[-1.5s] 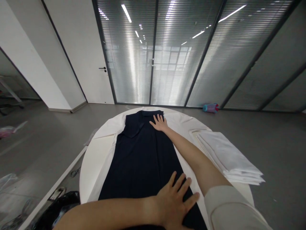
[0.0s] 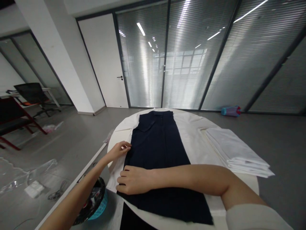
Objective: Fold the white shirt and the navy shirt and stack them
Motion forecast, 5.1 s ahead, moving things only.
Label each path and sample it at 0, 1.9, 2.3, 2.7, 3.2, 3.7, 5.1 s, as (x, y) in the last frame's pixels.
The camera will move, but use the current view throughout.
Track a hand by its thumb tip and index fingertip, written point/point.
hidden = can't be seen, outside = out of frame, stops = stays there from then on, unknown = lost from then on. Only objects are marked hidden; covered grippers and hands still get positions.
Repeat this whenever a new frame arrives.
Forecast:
navy shirt: (157, 153) (162, 153) (165, 147) (165, 148) (166, 151) (166, 154) (167, 157)
left hand: (132, 147)/(132, 147) (160, 116)/(160, 116) (163, 118)/(164, 119) (171, 139)/(174, 133) (167, 140)/(169, 140) (162, 146)/(167, 148) (142, 194)/(155, 197)

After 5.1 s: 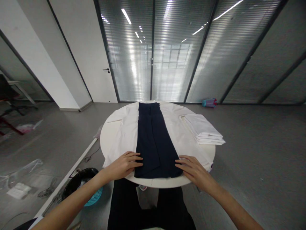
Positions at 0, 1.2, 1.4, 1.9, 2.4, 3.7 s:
navy shirt: (153, 137) (153, 127) (152, 127) (152, 125) (152, 127) (152, 129)
left hand: (133, 166)/(143, 166) (141, 133)/(135, 127) (140, 135)/(135, 127) (152, 143)/(154, 132) (147, 106)/(148, 105) (154, 117)/(153, 115)
right hand: (183, 170)/(174, 166) (169, 134)/(170, 127) (170, 137)/(168, 130) (157, 143)/(155, 133) stops

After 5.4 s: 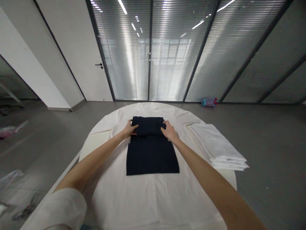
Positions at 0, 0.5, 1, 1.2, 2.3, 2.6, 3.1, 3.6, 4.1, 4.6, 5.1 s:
navy shirt: (151, 146) (151, 145) (151, 145) (151, 146) (151, 159) (151, 157) (152, 156) (164, 145) (220, 145) (216, 149) (219, 146)
left hand: (140, 123)/(135, 120) (139, 130)/(143, 128) (146, 130)/(147, 130) (146, 132)/(149, 125) (138, 172)/(141, 167) (150, 154)/(150, 141) (142, 175)/(150, 165) (147, 137)/(152, 139) (199, 134)/(207, 133) (217, 166)/(223, 156) (206, 160)/(224, 162)
right hand: (162, 128)/(163, 124) (160, 133)/(159, 128) (155, 128)/(155, 123) (150, 129)/(151, 123) (172, 167)/(167, 165) (149, 153)/(150, 140) (158, 142)/(159, 138) (169, 133)/(173, 135) (233, 143)/(238, 150) (204, 132)/(204, 125) (219, 128)/(221, 132)

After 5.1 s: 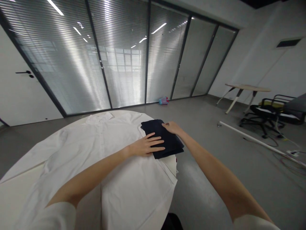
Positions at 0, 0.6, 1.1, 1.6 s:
left hand: (153, 153)/(164, 149) (156, 149)/(163, 145) (167, 148)/(166, 145) (161, 132)/(161, 126)
right hand: (161, 123)/(164, 125) (160, 123)/(162, 120) (179, 135)/(171, 128) (174, 126)/(169, 124)

